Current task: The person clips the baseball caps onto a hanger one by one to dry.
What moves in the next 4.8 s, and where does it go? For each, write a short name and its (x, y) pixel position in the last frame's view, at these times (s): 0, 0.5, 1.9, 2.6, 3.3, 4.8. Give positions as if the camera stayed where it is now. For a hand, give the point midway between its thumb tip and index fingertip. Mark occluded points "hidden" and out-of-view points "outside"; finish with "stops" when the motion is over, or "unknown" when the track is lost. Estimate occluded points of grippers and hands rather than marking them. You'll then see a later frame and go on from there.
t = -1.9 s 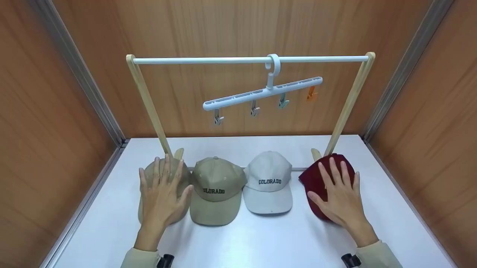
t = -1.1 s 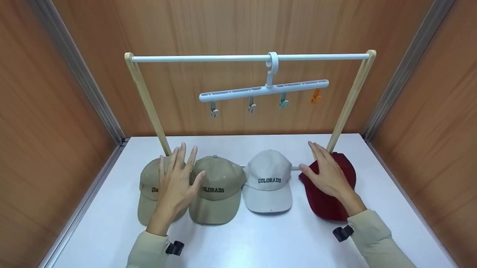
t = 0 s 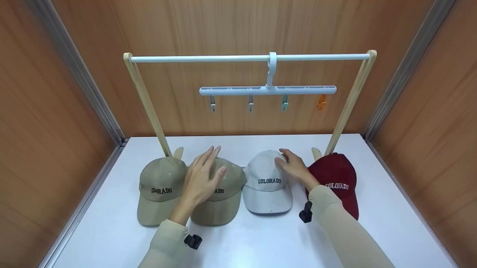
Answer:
white baseball cap: (268, 182) (268, 184) (276, 178) (273, 177) (272, 174) (265, 164)
left hand: (219, 158) (227, 159) (246, 150) (259, 148) (256, 145) (260, 139)
right hand: (275, 153) (276, 156) (278, 150) (274, 147) (274, 147) (279, 140)

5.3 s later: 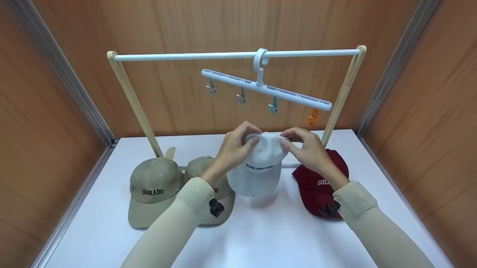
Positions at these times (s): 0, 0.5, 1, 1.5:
white baseball cap: (256, 165) (261, 164) (267, 164) (274, 166)
left hand: (256, 136) (260, 136) (265, 135) (271, 136)
right hand: (277, 139) (297, 134) (308, 115) (311, 113)

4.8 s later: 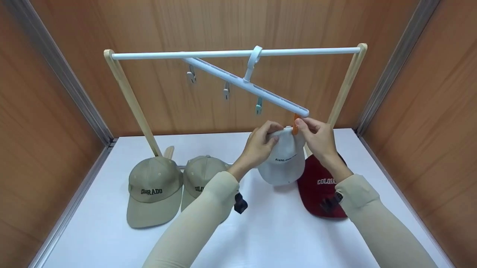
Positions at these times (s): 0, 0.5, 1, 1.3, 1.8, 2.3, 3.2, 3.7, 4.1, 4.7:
left hand: (277, 133) (273, 136) (268, 137) (260, 137) (223, 138) (201, 144) (196, 156) (196, 160) stops
right hand: (293, 120) (291, 122) (289, 127) (289, 134) (276, 147) (264, 151) (246, 162) (246, 165) (245, 165) (239, 164)

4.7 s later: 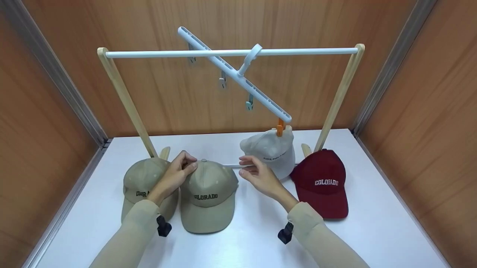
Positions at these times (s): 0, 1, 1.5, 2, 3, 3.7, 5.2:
khaki baseball cap: (209, 197) (211, 193) (213, 188) (215, 181) (220, 166) (222, 159) (226, 152)
left hand: (193, 163) (204, 161) (204, 158) (206, 155) (212, 141) (219, 133) (222, 121)
right hand: (236, 165) (222, 162) (221, 161) (223, 157) (230, 144) (239, 129) (244, 100)

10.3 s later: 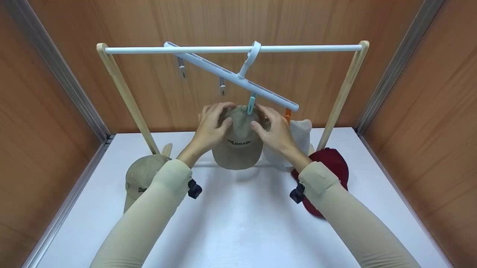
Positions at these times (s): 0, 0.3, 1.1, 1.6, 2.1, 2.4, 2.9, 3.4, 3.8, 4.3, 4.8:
left hand: (230, 112) (228, 113) (225, 125) (231, 134) (241, 143) (249, 149) (257, 153) (265, 160) (270, 166) (275, 170) (274, 170)
right hand: (251, 114) (254, 116) (271, 130) (294, 132) (314, 136) (323, 139) (330, 144) (333, 148) (331, 149) (330, 150) (332, 153)

